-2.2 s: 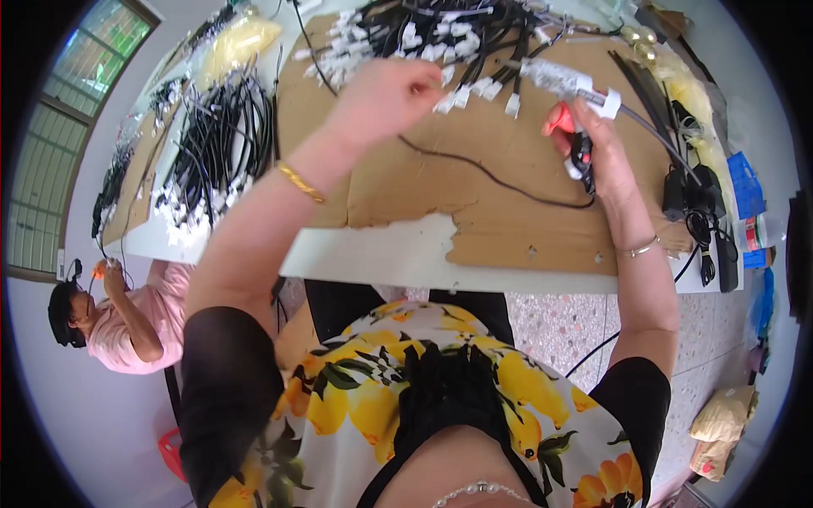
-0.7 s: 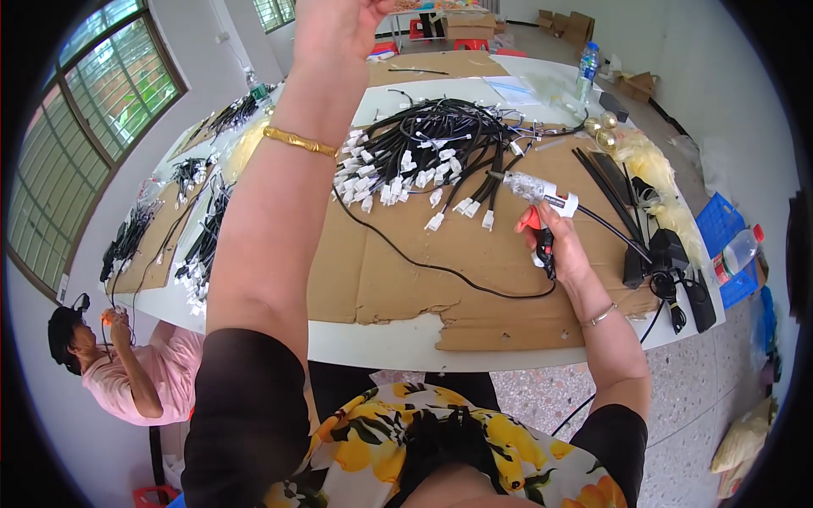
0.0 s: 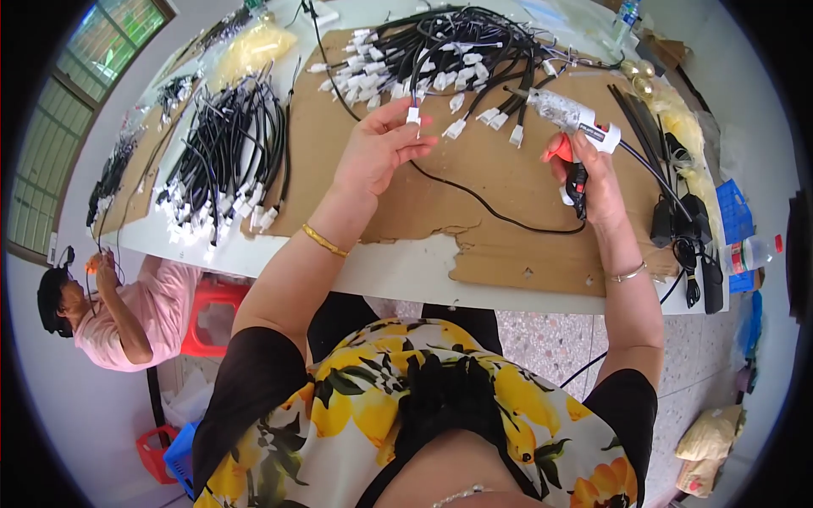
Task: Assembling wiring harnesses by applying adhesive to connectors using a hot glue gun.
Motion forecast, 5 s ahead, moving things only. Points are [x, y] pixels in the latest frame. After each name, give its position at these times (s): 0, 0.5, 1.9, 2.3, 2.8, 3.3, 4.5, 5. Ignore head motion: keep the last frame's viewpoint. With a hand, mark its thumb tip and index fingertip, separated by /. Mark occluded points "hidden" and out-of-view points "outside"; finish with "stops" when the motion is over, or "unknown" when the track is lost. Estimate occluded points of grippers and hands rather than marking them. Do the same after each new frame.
white hot glue gun: [577, 124] [517, 123] [506, 130] stops
black cable with white connector: [417, 66] [416, 70] [413, 82] [414, 81] [417, 82] [416, 83] [417, 83] [422, 88]
left hand: [416, 124]/[415, 103] [416, 137]/[413, 119] [426, 142]/[416, 128] [426, 143]/[416, 127] [424, 142]/[419, 129] [422, 140]/[419, 128] [417, 140]/[414, 128] [419, 141]/[410, 128]
right hand: [581, 129]/[552, 151] [507, 143]/[502, 153] [492, 149]/[498, 152] [492, 152]/[497, 152] [493, 151]/[502, 157] [497, 149]/[505, 157] [494, 146]/[509, 161] [494, 144]/[511, 162]

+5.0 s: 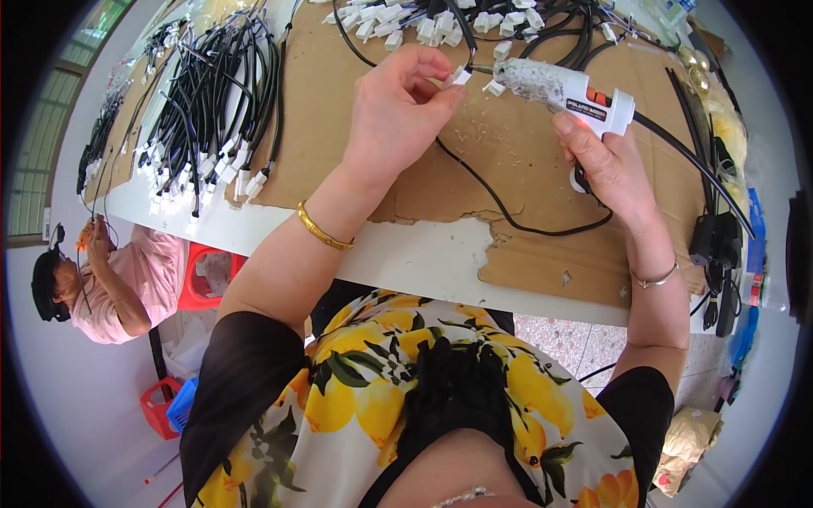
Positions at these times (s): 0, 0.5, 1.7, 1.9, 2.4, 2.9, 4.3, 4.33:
black cable with white connector: [465, 25] [476, 40] [483, 45] [482, 43] [485, 38] [489, 39] [493, 32] [493, 33]
right hand: [561, 116]/[572, 139] [550, 122]/[557, 129] [551, 121]/[559, 128] [550, 122]/[556, 126] [553, 124]/[556, 131] [547, 130]/[557, 117] [567, 123]/[568, 134] [568, 122]/[568, 134]

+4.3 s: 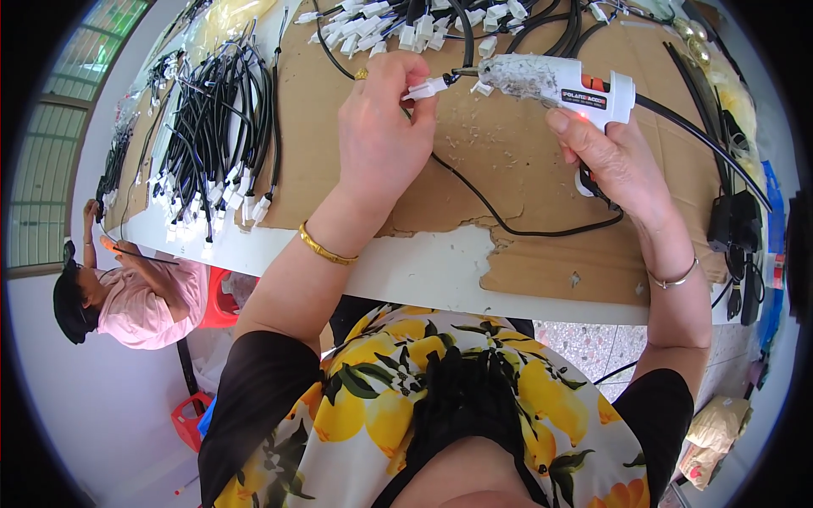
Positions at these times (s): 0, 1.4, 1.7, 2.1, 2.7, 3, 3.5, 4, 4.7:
left hand: [428, 91]/[419, 77] [424, 91]/[417, 75] [434, 101]/[414, 71] [447, 109]/[421, 76] [446, 105]/[419, 75] [446, 103]/[419, 75] [442, 101]/[419, 75] [435, 95]/[419, 73] [416, 94]/[422, 72]
right hand: [553, 115]/[560, 127] [546, 119]/[562, 141] [551, 122]/[558, 134] [547, 125]/[555, 129] [547, 138]/[545, 114] [547, 138]/[546, 115] [551, 137]/[553, 116] [550, 139]/[548, 115] [552, 128]/[552, 112]

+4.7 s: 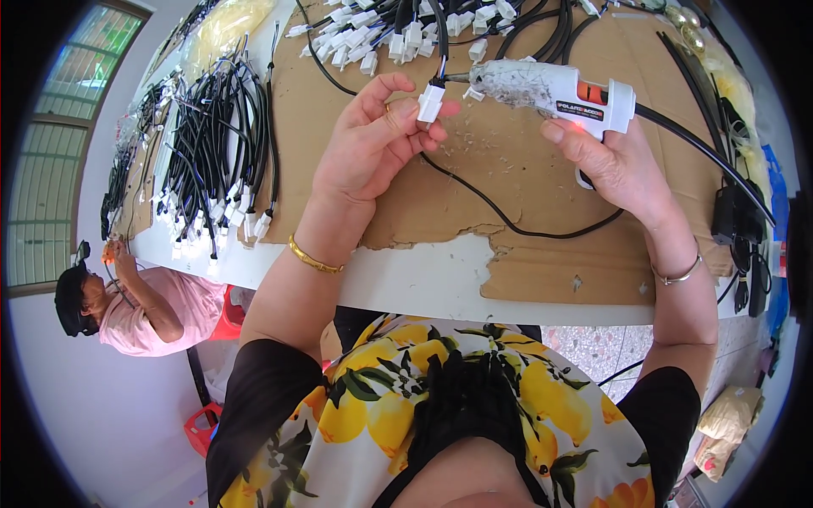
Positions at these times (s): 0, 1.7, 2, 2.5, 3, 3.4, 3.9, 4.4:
white hot glue gun: [568, 95] [568, 95] [560, 98] [565, 96] [576, 88] [563, 92] [551, 98] [556, 96]
black cable with white connector: [442, 29] [452, 32] [457, 35] [461, 37] [459, 37] [461, 35] [461, 36] [452, 28]
left hand: [406, 104]/[412, 82] [431, 111]/[404, 81] [435, 114]/[406, 82] [428, 114]/[406, 88] [427, 112]/[404, 85] [430, 111]/[408, 83] [429, 111]/[407, 82] [418, 95]/[406, 82]
right hand: [543, 132]/[545, 114] [545, 138]/[546, 123] [543, 138]/[544, 121] [542, 139]/[545, 125] [553, 124]/[562, 126] [541, 127]/[547, 122] [535, 135]/[536, 115] [539, 132]/[539, 115]

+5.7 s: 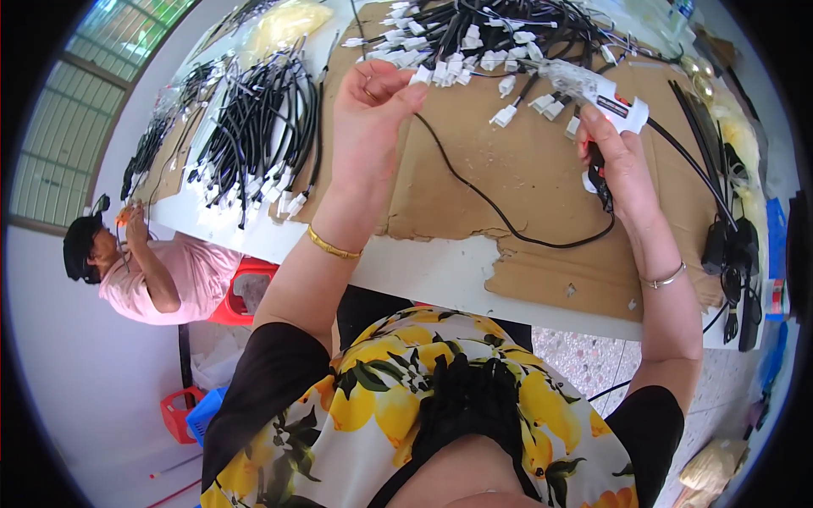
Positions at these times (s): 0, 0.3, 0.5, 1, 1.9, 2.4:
white hot glue gun: [605, 102] [615, 98] [620, 95] [610, 90] [614, 90] [617, 90]
black cable with white connector: [476, 72] [400, 5] hidden hidden [343, 120] [342, 120]
left hand: [417, 88]/[393, 67] [355, 38]/[329, 27] outside outside [312, 194]/[300, 187] [264, 175]/[266, 158]
right hand: [583, 112]/[582, 142] [604, 98]/[592, 120] [615, 97]/[603, 118] [607, 97]/[595, 109] [611, 94]/[600, 120] [613, 98]/[601, 114]

